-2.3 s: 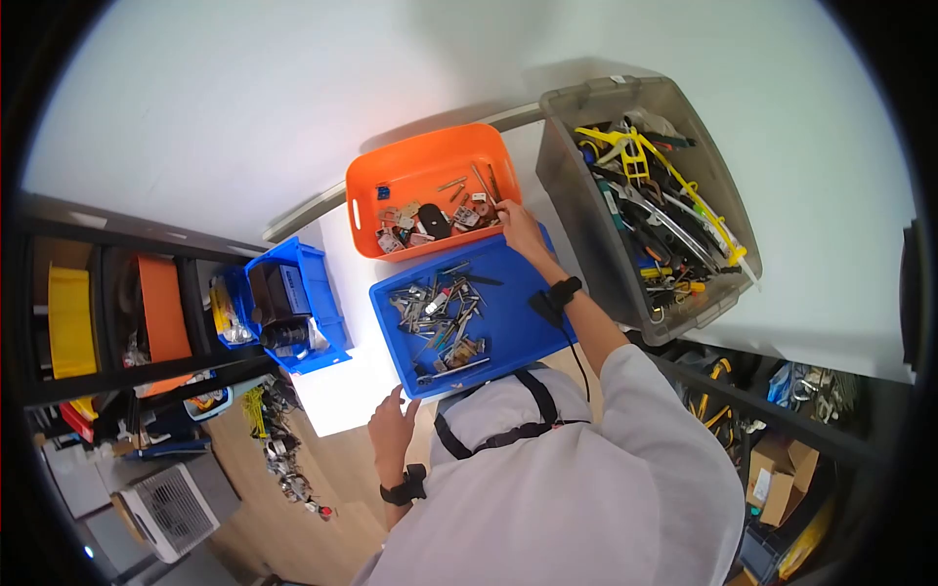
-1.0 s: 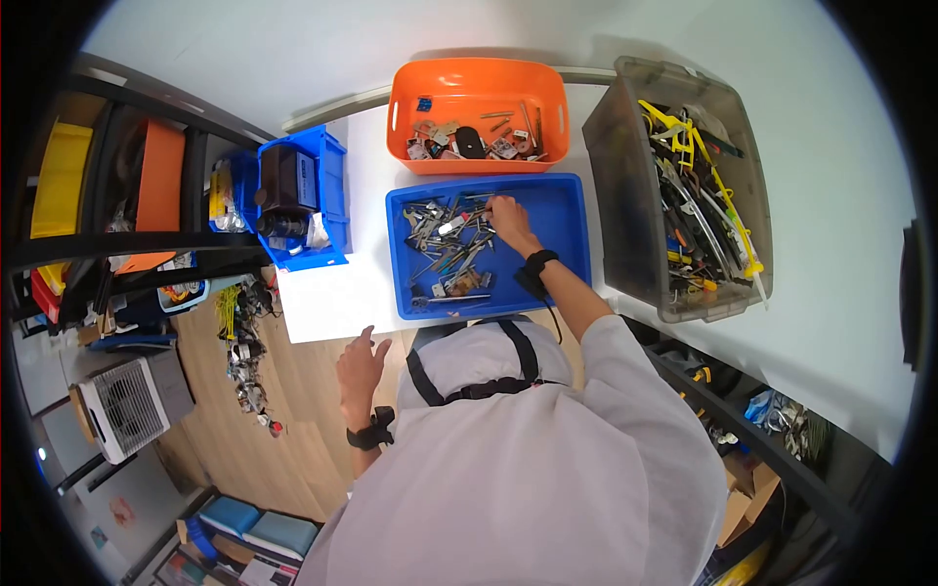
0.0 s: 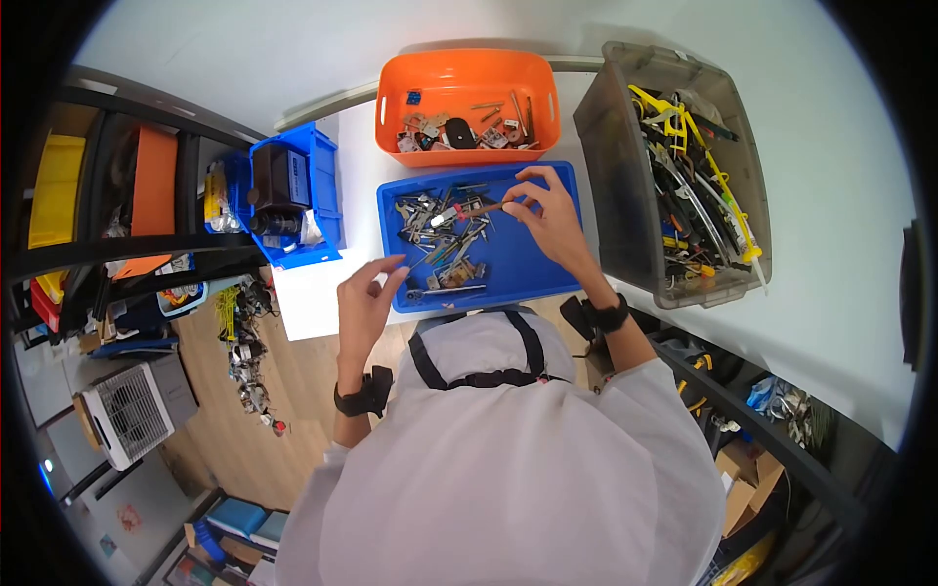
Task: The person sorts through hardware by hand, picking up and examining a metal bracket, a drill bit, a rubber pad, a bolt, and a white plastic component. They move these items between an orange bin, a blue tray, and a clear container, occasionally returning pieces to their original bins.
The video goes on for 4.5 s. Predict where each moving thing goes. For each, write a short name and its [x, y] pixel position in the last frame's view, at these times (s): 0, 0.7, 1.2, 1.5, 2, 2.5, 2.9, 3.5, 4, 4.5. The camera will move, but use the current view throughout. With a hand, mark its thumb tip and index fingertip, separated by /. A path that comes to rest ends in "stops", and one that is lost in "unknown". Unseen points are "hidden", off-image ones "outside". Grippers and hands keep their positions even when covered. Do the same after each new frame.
rusty drill bit with red tip: [481, 211] [494, 246] [472, 243] [467, 241] [460, 233] [452, 226] [469, 190] [513, 143] [522, 144] hidden
left hand: [403, 274]/[397, 258] [474, 277]/[462, 240] [459, 258]/[446, 242] [452, 250]/[439, 238] [450, 236]/[434, 232] [444, 226]/[429, 222] [431, 275]/[413, 254] [401, 299]/[385, 287] [392, 297]/[377, 290] [399, 292]/[386, 285]
right hand: [507, 208]/[509, 201] [531, 237]/[535, 225] [505, 243]/[505, 234] [500, 241]/[498, 235] [491, 234]/[484, 235] [480, 230]/[472, 232] [494, 195]/[490, 201] [508, 144]/[513, 140] [527, 141]/[532, 132] [504, 202]/[506, 191]

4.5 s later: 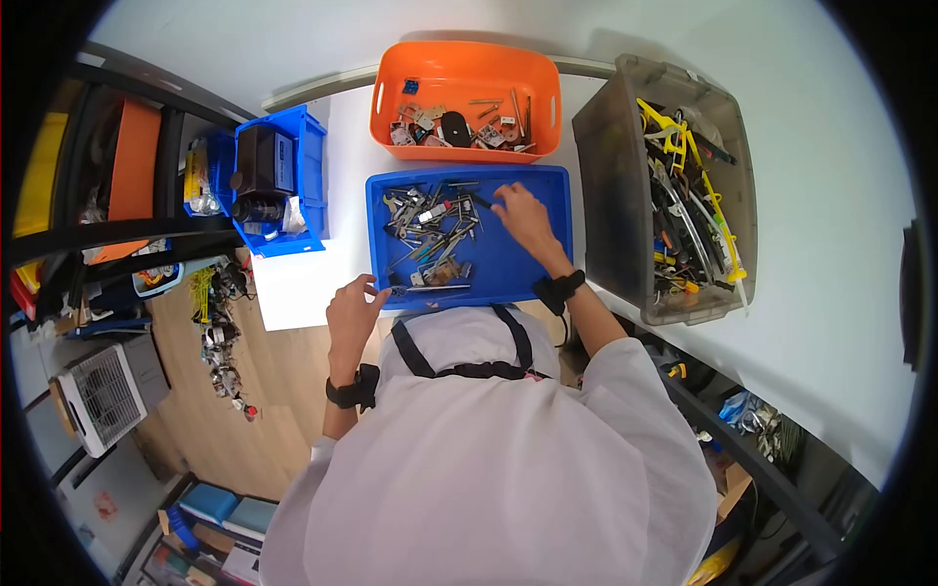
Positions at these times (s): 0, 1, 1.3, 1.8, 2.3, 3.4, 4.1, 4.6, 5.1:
small white plastic component: [432, 212] [432, 212] [436, 203] [451, 205] [460, 224] [469, 241] [505, 251] [506, 243] [506, 243]
left hand: [386, 291]/[372, 282] [374, 303]/[360, 298] [376, 300]/[362, 294] [379, 297]/[367, 291] [391, 285]/[381, 279] [417, 244]/[417, 237] [410, 251]/[401, 228] [414, 249]/[406, 226] [421, 255]/[409, 232]
right hand: [497, 205]/[501, 194] [449, 211]/[446, 203] [448, 209]/[447, 204] [459, 222]/[462, 219] [470, 228]/[475, 226] [498, 243]/[499, 234] [520, 250]/[520, 243] [530, 247]/[531, 221] [479, 249]/[476, 221]

